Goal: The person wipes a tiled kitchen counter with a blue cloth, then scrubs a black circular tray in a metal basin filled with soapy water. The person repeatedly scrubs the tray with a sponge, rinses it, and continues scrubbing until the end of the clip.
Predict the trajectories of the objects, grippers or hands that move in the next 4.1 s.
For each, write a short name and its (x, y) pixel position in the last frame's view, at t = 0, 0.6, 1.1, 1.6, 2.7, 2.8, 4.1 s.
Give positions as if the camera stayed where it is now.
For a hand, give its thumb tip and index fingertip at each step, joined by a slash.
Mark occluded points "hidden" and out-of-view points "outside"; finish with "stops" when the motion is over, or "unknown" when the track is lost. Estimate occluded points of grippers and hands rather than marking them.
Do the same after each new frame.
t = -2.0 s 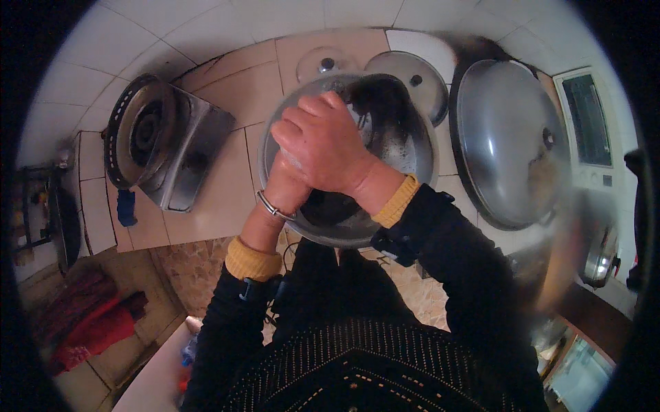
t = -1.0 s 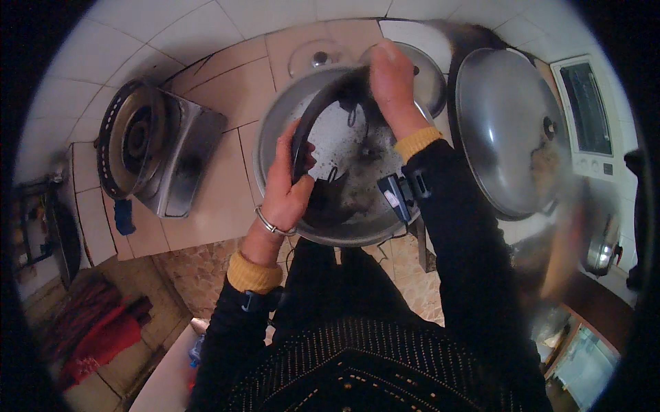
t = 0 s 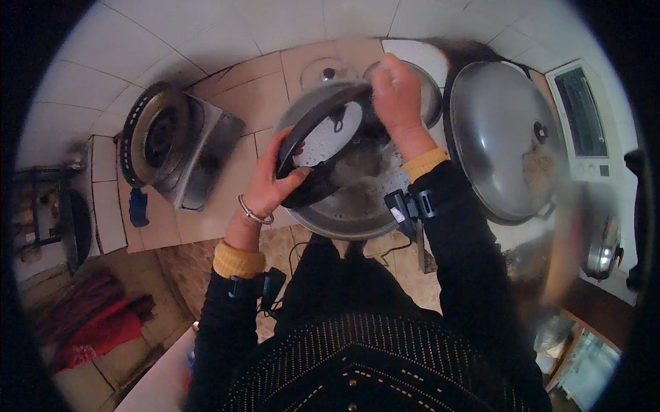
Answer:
black ring-shaped stove tray: (330, 142) (346, 155) (337, 150) (335, 151) (320, 141) (319, 141) (338, 146)
left hand: (307, 170)/(297, 130) (318, 167)/(313, 131) (304, 168)/(307, 123) (298, 165)/(305, 122) (292, 169)/(284, 127) (291, 169)/(282, 127) (290, 159)/(298, 130)
right hand: (375, 70)/(379, 75) (303, 149)/(312, 135) (384, 77)/(384, 82) (322, 103)/(330, 99) (365, 69)/(367, 73) (361, 70)/(364, 74) (281, 131)/(289, 120)

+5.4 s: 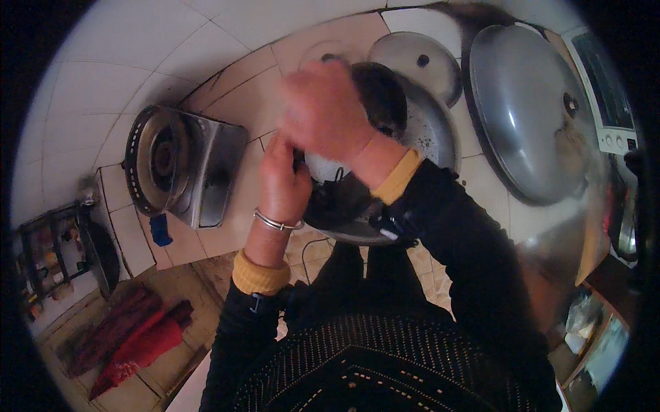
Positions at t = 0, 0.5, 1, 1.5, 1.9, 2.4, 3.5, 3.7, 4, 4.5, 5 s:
black ring-shaped stove tray: (351, 147) (342, 146) (340, 139) (340, 140) (344, 146) (333, 128) (342, 152) (335, 153) (316, 136) (298, 151) (298, 160)
gray scouring sponge: hidden hidden hidden hidden hidden hidden hidden hidden (422, 92) (437, 153) (434, 140)
left hand: (293, 168)/(297, 118) (293, 162)/(301, 108) (293, 164)/(299, 110) (293, 167)/(299, 112) (294, 166)/(301, 114) (304, 177)/(289, 115) (295, 175)/(291, 125) (296, 180)/(291, 128) (268, 177)/(253, 131) (259, 191)/(251, 162) (266, 195)/(260, 171)
right hand: (294, 103)/(303, 94) (329, 67)/(338, 61) (360, 51)/(365, 50) (368, 50)/(369, 47) (333, 70)/(343, 67) (383, 45)/(387, 48) (300, 103)/(305, 93) (357, 64)/(362, 64) (424, 77)/(421, 75) (440, 133)/(438, 135) (393, 172)/(393, 143)

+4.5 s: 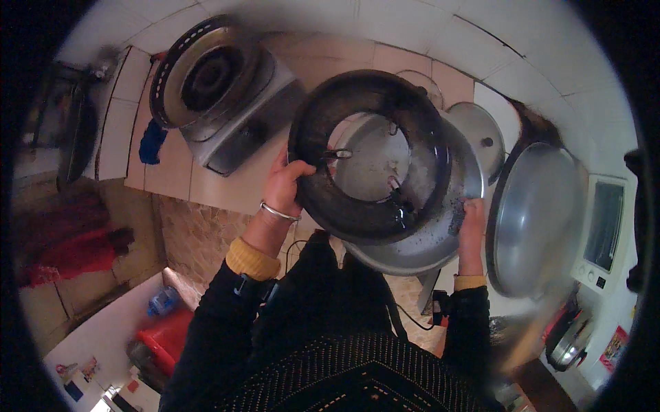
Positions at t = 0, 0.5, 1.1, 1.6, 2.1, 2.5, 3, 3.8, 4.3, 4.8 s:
black ring-shaped stove tray: (369, 156) (364, 163) (381, 165) (404, 179) (416, 183) (418, 178) (420, 180) (418, 177) (417, 184) (414, 170)
gray scouring sponge: (457, 217) (463, 206) (470, 192) (433, 133) hidden hidden hidden (391, 146) hidden hidden
left hand: (310, 169)/(314, 137) (314, 177)/(314, 149) (353, 164)/(345, 129) (409, 156)/(407, 128) (394, 169)/(410, 134) (393, 158)/(409, 126) (389, 158)/(405, 126) (383, 163)/(397, 131) (380, 170)/(393, 132) (368, 177)/(380, 129)
right hand: (469, 203)/(464, 204) (412, 213)/(423, 189) (458, 192)/(472, 176) (425, 126)/(440, 109) (466, 124)/(464, 120) (414, 129)/(420, 124) (428, 114)/(436, 111) (394, 135)/(405, 125) (424, 121)/(430, 116) (467, 131)/(465, 129)

